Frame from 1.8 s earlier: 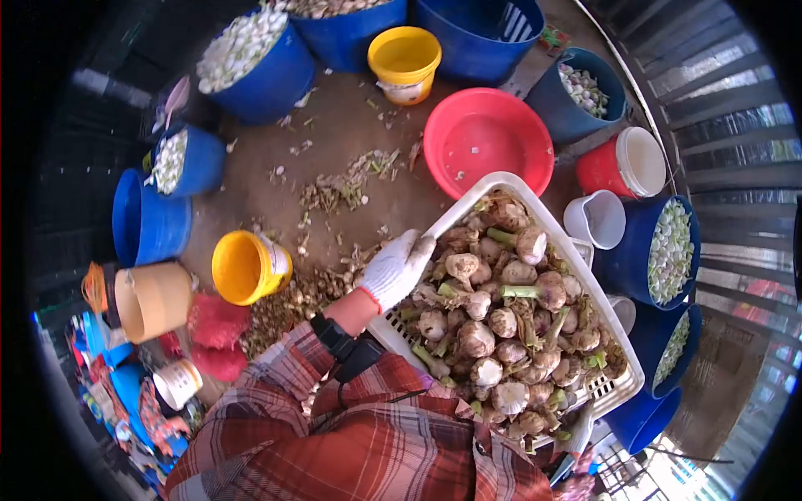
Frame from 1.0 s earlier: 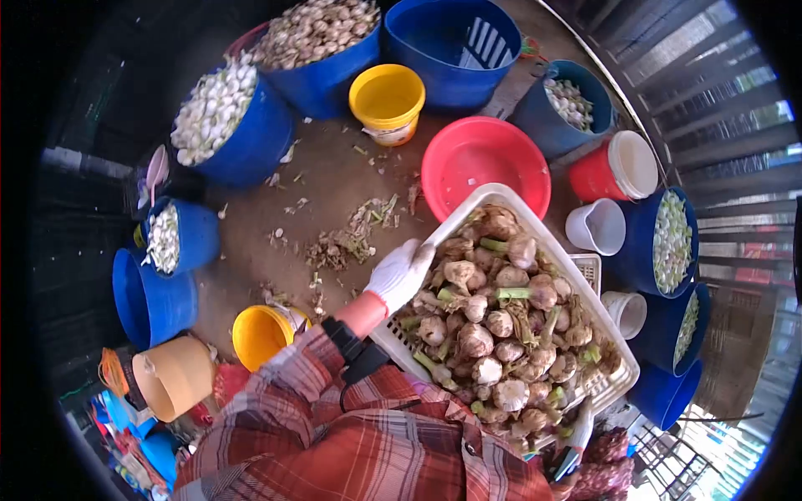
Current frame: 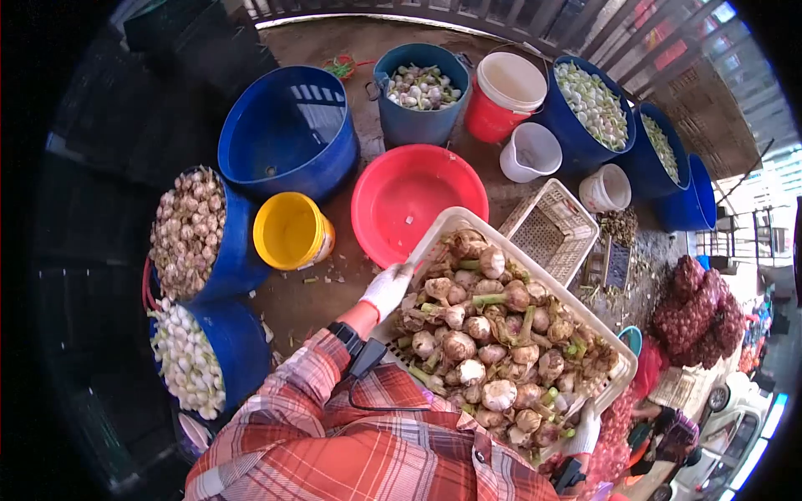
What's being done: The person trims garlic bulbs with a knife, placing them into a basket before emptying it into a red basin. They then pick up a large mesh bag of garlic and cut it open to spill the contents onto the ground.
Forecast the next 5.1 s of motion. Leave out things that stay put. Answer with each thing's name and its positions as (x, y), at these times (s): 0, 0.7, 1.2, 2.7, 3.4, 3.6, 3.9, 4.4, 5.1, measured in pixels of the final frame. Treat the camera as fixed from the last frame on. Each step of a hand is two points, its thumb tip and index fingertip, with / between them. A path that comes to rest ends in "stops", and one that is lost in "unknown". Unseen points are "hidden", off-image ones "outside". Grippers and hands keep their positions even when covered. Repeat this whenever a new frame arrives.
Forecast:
white plastic crate with red lettering: (501, 336) (480, 373) (468, 343) (449, 265) (443, 233) (444, 232) (447, 225) (457, 218) (452, 213)
batch of trimmed garlic bulbs: (495, 338) (468, 374) (460, 349) (445, 265) (429, 216) (425, 212) (410, 186) (411, 168) (429, 179)
left hand: (409, 266)/(408, 271) (430, 267)/(422, 272) (430, 261)/(424, 253) (406, 243)/(411, 244) (420, 254)/(433, 231) (434, 253)/(435, 239) (427, 220)/(423, 224) (418, 204)/(417, 209) (387, 177)/(387, 183)
right hand: (589, 402)/(585, 397) (531, 460)/(528, 454) (514, 434)/(511, 435) (500, 293)/(498, 298) (492, 227)/(485, 228) (485, 210)/(478, 209) (477, 191)/(468, 188) (463, 172)/(456, 174) (560, 239)/(542, 240)

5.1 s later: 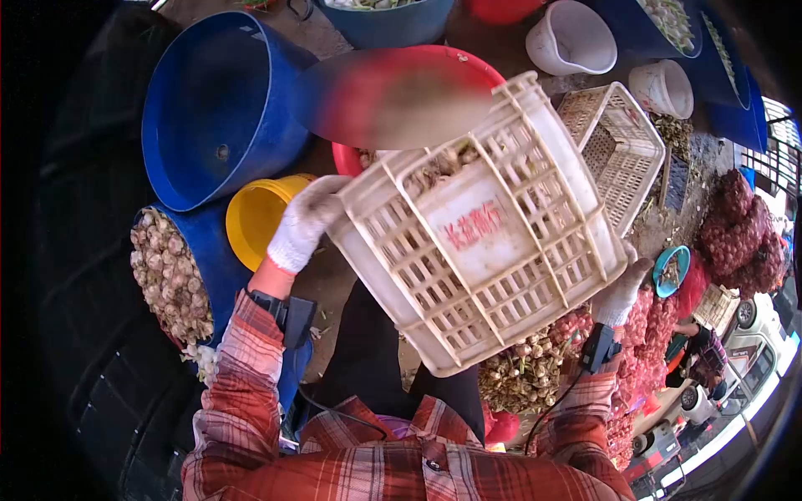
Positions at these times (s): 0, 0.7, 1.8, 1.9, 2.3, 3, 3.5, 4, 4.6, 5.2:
white plastic crate with red lettering: (479, 228) (443, 142) (468, 163) (467, 187) (444, 216) (432, 235) (407, 224) (449, 254) (510, 347) (552, 483)
left hand: (344, 201)/(354, 185) (305, 91)/(329, 89) (266, 109)/(305, 91) (274, 126)/(309, 111) (225, 109)/(265, 87) (188, 118)/(231, 88) (182, 137)/(225, 107) (215, 139)/(268, 117) (311, 205)/(381, 196) (566, 495)/(574, 486)
right hand: (645, 257)/(615, 233) (612, 145)/(596, 121) (664, 179)/(649, 161) (654, 201)/(638, 185) (679, 225)/(662, 195) (686, 238)/(662, 204) (682, 232)/(661, 195) (669, 314)/(654, 268) (609, 406)/(610, 372) (527, 483)/(526, 470)

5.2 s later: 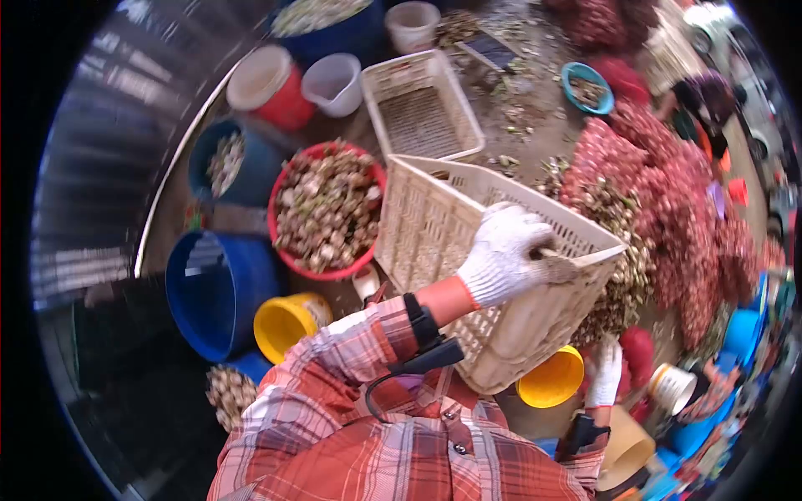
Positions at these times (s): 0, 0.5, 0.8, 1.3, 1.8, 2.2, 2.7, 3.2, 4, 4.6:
white plastic crate with red lettering: (489, 269) (603, 296) (658, 264) (692, 196) (651, 60) (618, 10) outside outside (508, 0) outside
left hand: (563, 273)/(544, 250) (656, 279)/(659, 254) (444, 192)/(436, 192) (376, 126)/(374, 137) (479, 51)/(474, 63) (523, 12)/(517, 19) outside outside outside outside
right hand: (611, 342)/(606, 335) (673, 306)/(669, 301) (716, 263)/(715, 272) (753, 190)/(749, 199) (692, 47)/(692, 54) outside outside outside outside/(534, 1) (600, 3)/(599, 7)

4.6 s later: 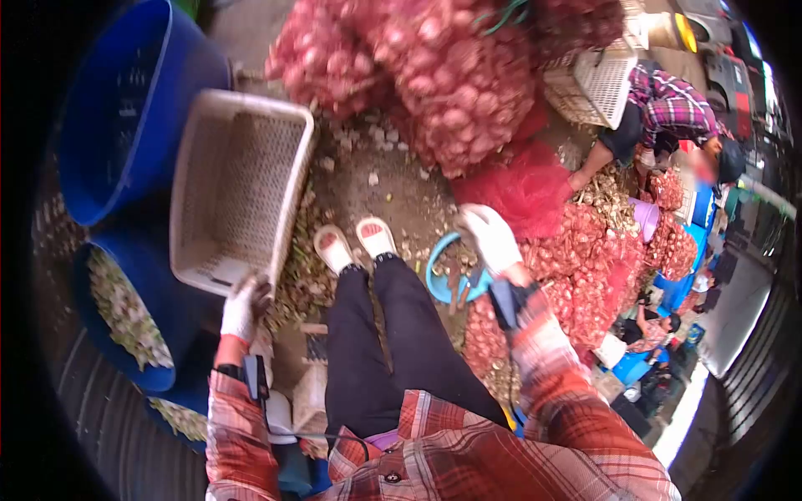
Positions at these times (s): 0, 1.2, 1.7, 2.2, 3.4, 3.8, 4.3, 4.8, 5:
white plastic crate with red lettering: (241, 190) (232, 175) stops
red mesh bag of garlic with green tie: (564, 25) outside outside outside outside outside (484, 56) (454, 75) (464, 73)
left hand: (249, 279)/(253, 273) outside outside outside outside (622, 57)/(622, 90) (479, 142)/(479, 140) (490, 193)/(476, 193) (476, 196)/(463, 193)
right hand: (462, 219)/(458, 214) outside/(511, 4) outside outside/(534, 4) (660, 33)/(640, 35) (676, 192)/(658, 210) (553, 187)/(544, 191) (509, 222)/(507, 221) (494, 237)/(487, 242)

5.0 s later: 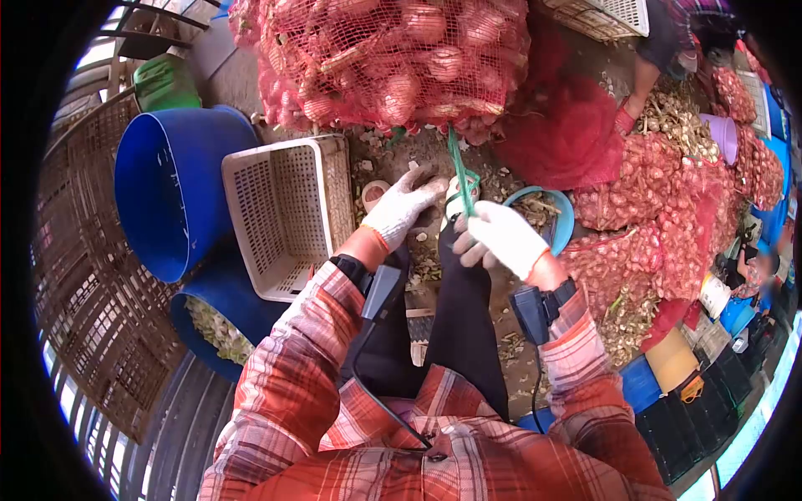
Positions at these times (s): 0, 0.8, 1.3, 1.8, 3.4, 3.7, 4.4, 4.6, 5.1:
red mesh bag of garlic with green tie: (391, 60) (396, 72) (395, 79) (413, 74) (410, 75) (458, 107) (448, 137) (466, 120) (434, 117)
broad-bladed knife: hidden hidden hidden hidden (524, 241) (524, 241) (524, 241) (534, 246) (561, 262)
small folding stool with dark woven seat: (420, 332) (420, 332) (420, 332) (420, 332) (454, 326) hidden hidden hidden hidden
left hand: (445, 181)/(443, 178) (419, 120)/(426, 119) (404, 136)/(400, 132) (422, 130)/(426, 128) (410, 115)/(417, 113) (517, 122)/(518, 119) (466, 181)/(481, 174) (451, 182)/(451, 163) (427, 153)/(435, 137)
right hand: (474, 222)/(468, 228) (524, 192)/(522, 183) (453, 152)/(450, 152) (446, 199)/(443, 207) (468, 299)/(467, 299) (466, 290)/(467, 291) (531, 262)/(534, 258) (527, 260)/(530, 259) (556, 286)/(566, 278)

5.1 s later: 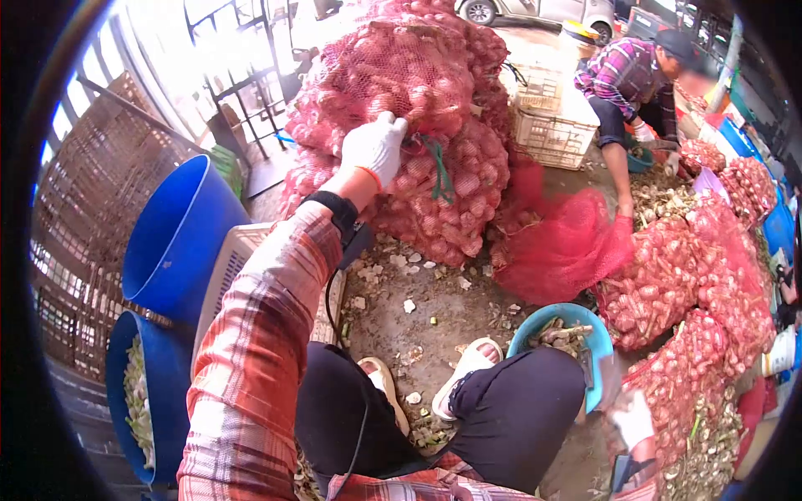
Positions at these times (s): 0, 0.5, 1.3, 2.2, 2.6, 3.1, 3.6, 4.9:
red mesh bag of garlic with green tie: (388, 78) (416, 66) (374, 96) (380, 98) (382, 103) (377, 100) (377, 107) (392, 94)
broad-bladed knife: (609, 382) (474, 128) (416, 173) (432, 201) (425, 181) (421, 199) (417, 200) (426, 176)
left hand: (392, 142)/(399, 128) (388, 143)/(388, 131) (387, 149)/(385, 142) (398, 170)/(395, 146) (397, 188)/(399, 168) (381, 190)/(383, 158) (324, 171)/(327, 163) (431, 92)/(427, 95)
right hand: (613, 412)/(623, 396) (476, 179)/(495, 178) (403, 199)/(419, 201) (416, 227)/(435, 225) (420, 204)/(438, 206) (415, 229)/(433, 231) (407, 226)/(425, 233) (411, 183)/(404, 192)

